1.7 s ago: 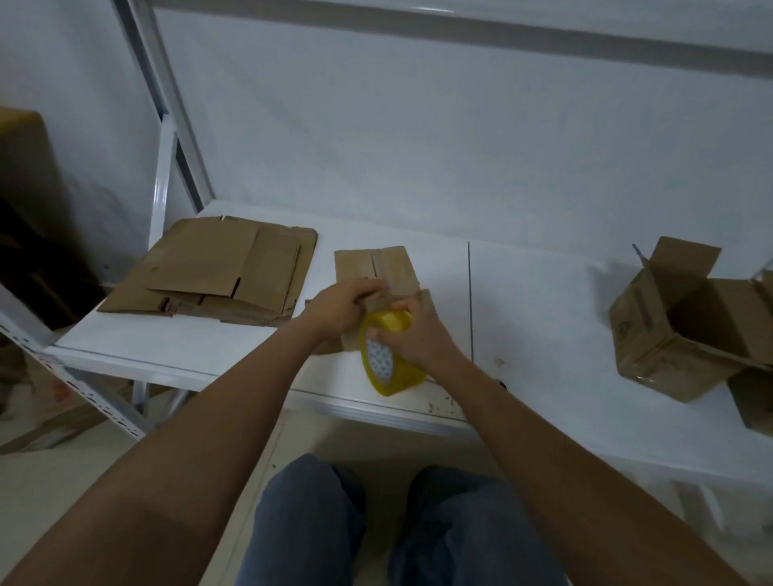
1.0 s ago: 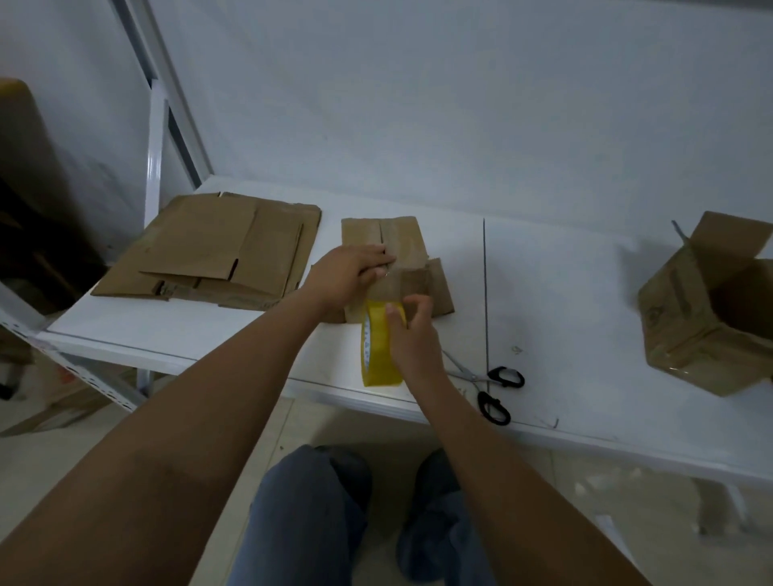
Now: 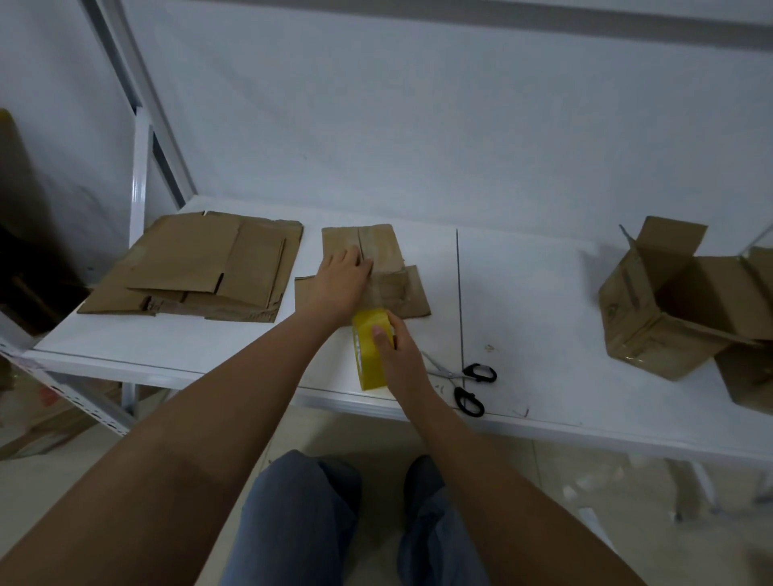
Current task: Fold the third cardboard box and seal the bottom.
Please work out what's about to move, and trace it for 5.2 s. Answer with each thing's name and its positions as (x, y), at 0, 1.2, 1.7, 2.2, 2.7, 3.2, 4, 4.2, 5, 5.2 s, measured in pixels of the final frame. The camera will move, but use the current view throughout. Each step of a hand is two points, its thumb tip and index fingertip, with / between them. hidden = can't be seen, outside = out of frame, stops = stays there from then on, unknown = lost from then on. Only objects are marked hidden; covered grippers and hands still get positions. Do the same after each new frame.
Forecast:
yellow tape roll: (372, 348) (376, 351) (374, 350) (370, 353) (362, 360) (362, 360) (361, 364) (355, 360) (346, 360) (351, 369)
black-handled scissors: (460, 381) (443, 335) (434, 308) (409, 303) (399, 307) (397, 307) (393, 314) (386, 311) (413, 345) (412, 348)
left hand: (361, 282)/(369, 256) (368, 315)/(365, 305) (364, 318)/(355, 312) (361, 325)/(362, 313) (355, 323)/(361, 316) (354, 319)/(356, 317) (358, 323)/(354, 318) (353, 318)/(348, 316) (337, 324)/(341, 311) (344, 337)/(348, 319)
right hand: (378, 323)/(383, 311) (449, 353)/(447, 334) (420, 314)/(424, 318) (400, 311)/(404, 314) (394, 312)/(395, 316) (389, 316)/(398, 319) (382, 323)/(390, 322) (378, 317)/(380, 319) (410, 361)/(417, 330) (416, 360)/(423, 345)

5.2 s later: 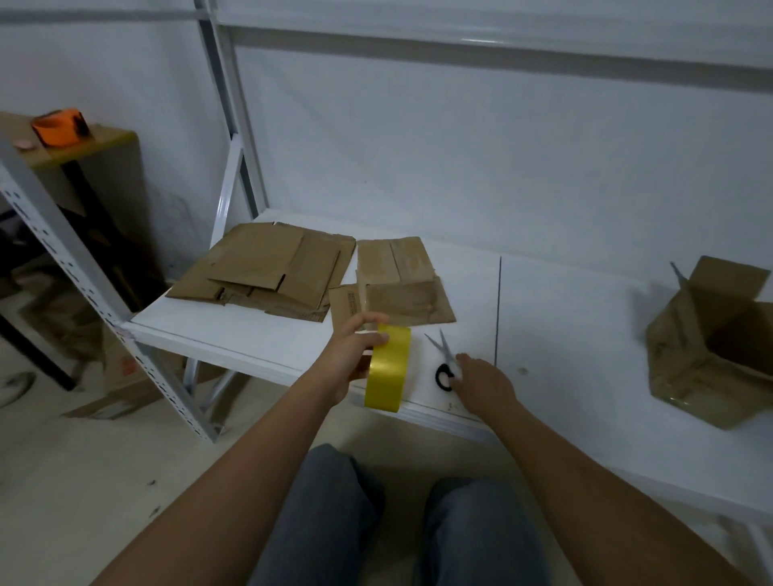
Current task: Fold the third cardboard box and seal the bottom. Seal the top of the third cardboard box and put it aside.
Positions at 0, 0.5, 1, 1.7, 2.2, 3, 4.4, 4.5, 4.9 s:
small brown cardboard box: (394, 282) (394, 282) (394, 282) (394, 282) (394, 282) (394, 282) (385, 278) (387, 283) (385, 309)
yellow tape roll: (388, 367) (391, 418) (387, 430) (393, 394) (411, 364) (538, 363) stops
black-handled scissors: (446, 364) (459, 376) stops
left hand: (385, 337)/(390, 322) (392, 393)/(398, 365) (394, 412)/(398, 375) (402, 390)/(371, 335) (411, 362)/(380, 317) (436, 390)/(428, 361) (409, 291)/(402, 256) (416, 292)/(404, 259) (395, 310)/(398, 286)
right hand: (448, 372)/(457, 359) (411, 365)/(411, 357) (408, 367)/(406, 367) (408, 340)/(426, 346) (434, 357)/(445, 327) (521, 374)/(520, 345) (422, 271)/(426, 258) (428, 276)/(431, 263) (425, 296)/(421, 289)

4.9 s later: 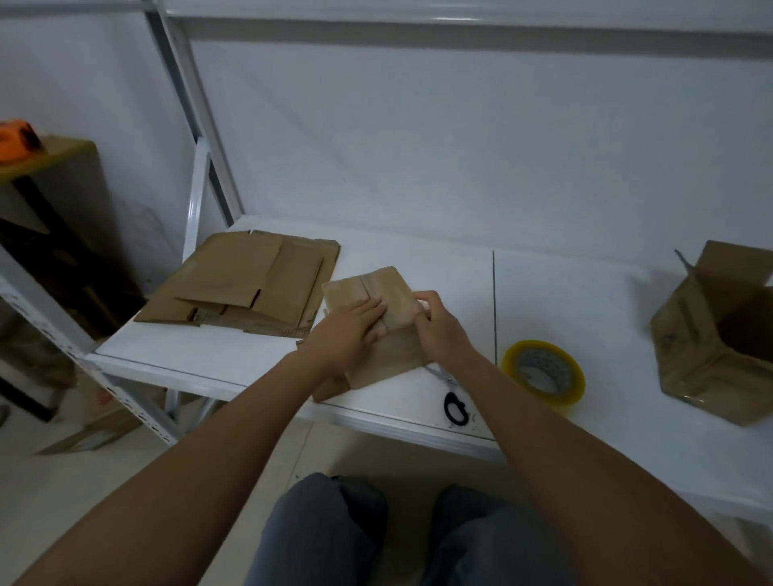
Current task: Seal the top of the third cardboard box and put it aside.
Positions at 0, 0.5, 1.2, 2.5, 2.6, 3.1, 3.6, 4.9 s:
yellow tape roll: (542, 376) (540, 375) (549, 372) (449, 401) (453, 385) (456, 333) (470, 310) (458, 315)
left hand: (383, 323)/(385, 295) (411, 335)/(411, 305) (474, 407)/(470, 387) (377, 363)/(383, 357) (362, 367)/(367, 361) (331, 345)/(336, 341) (337, 330)/(337, 326) (325, 342)/(332, 338)
right hand: (416, 305)/(411, 296) (503, 381)/(511, 351) (552, 401)/(537, 362) (440, 436)/(447, 375) (441, 428)/(445, 366) (449, 370)/(446, 311) (466, 330)/(447, 287) (448, 331)/(438, 304)

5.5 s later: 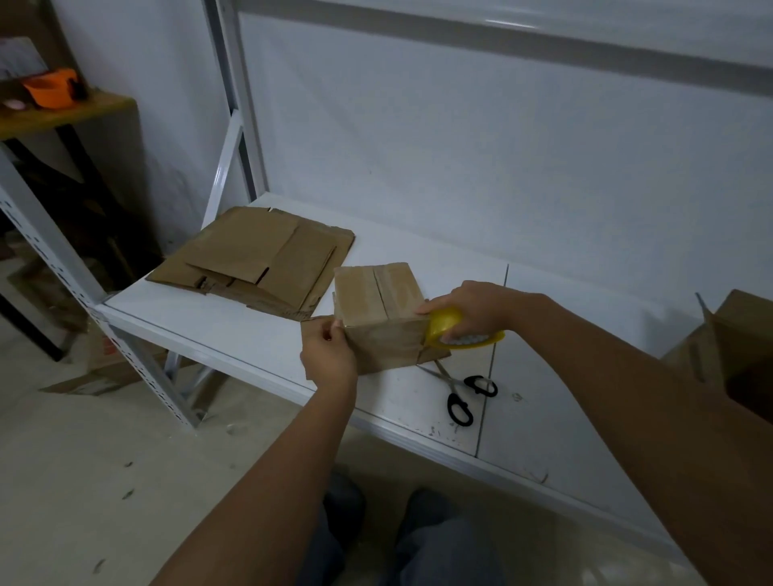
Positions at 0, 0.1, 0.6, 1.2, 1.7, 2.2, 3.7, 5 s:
small brown cardboard box: (380, 317) (381, 316) (388, 298) (398, 279) (413, 275) (391, 269) (410, 276) (431, 283)
yellow tape roll: (461, 329) (462, 330) (464, 337) (443, 330) (420, 327) (366, 318) (396, 329) (396, 329)
black-handled scissors: (460, 390) (460, 390) (460, 390) (460, 390) (460, 390) (460, 390) (417, 379) (482, 275)
left hand: (331, 323)/(331, 321) (327, 324)/(315, 314) (403, 319)/(399, 306) (413, 295)/(412, 280) (407, 286)/(415, 275) (373, 281)/(386, 264) (399, 292)/(409, 260) (415, 306)/(430, 277)
right hand: (439, 335)/(414, 304) (439, 335)/(413, 305) (432, 335)/(414, 300) (428, 340)/(433, 302) (409, 322)/(417, 300) (367, 305)/(368, 298) (416, 386)/(428, 363) (465, 279)/(480, 274)

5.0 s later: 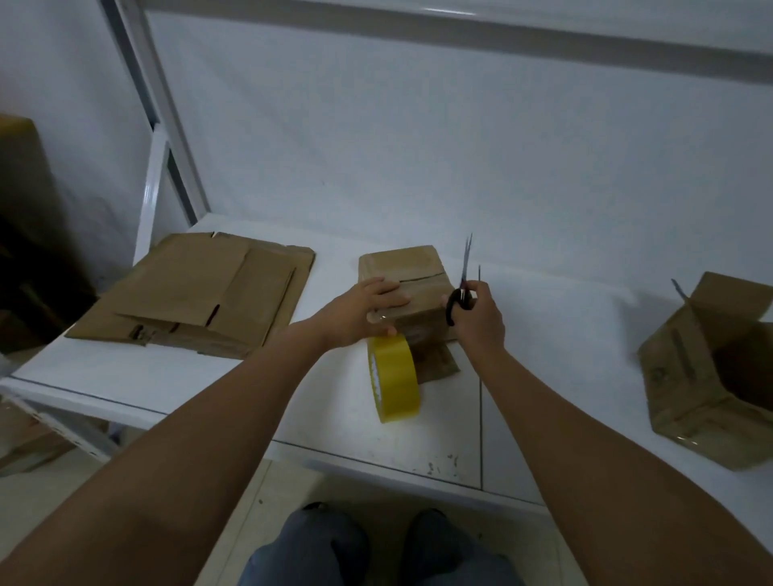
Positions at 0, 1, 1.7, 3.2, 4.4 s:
yellow tape roll: (394, 377) (368, 376) (370, 397) (360, 398) (358, 405)
black-handled scissors: (463, 288) (381, 302) (383, 293) (409, 338) (407, 344)
left hand: (395, 331)/(406, 295) (371, 326)/(362, 326) (366, 352)/(367, 346) (360, 348)/(357, 348) (359, 357)/(350, 357)
right hand: (445, 294)/(459, 285) (397, 312)/(390, 289) (397, 302)/(392, 283) (392, 343)/(413, 348) (389, 354)/(405, 352)

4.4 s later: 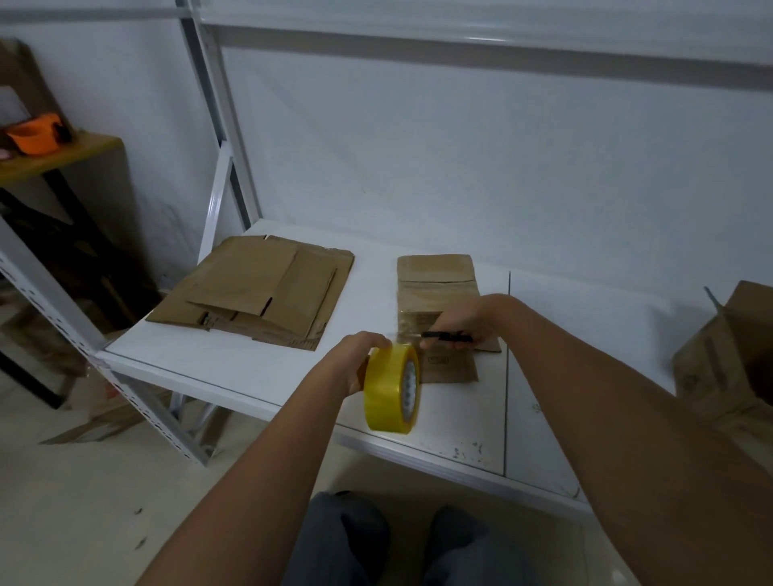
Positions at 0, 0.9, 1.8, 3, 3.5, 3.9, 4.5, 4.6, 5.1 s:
small brown cardboard box: (438, 308) (438, 308) (438, 308) (438, 308) (438, 308) (438, 313) (396, 321) stops
yellow tape roll: (393, 387) (391, 416) (425, 428) (589, 415) (595, 415) stops
black-handled scissors: (437, 336) (478, 405) stops
left hand: (393, 345)/(385, 347) (394, 388)/(398, 364) (444, 449)/(400, 378) (508, 455)/(504, 415) (459, 381)/(467, 359) (429, 296)/(429, 277) (406, 331)/(404, 320) (395, 323)/(398, 315) (399, 334)/(406, 304)
right hand: (420, 345)/(436, 344) (448, 376)/(443, 375) (466, 409)/(460, 410) (582, 441)/(573, 400) (515, 379)/(522, 346) (448, 295)/(450, 280) (429, 294)/(431, 277) (424, 295)/(430, 278) (424, 317)/(423, 297)

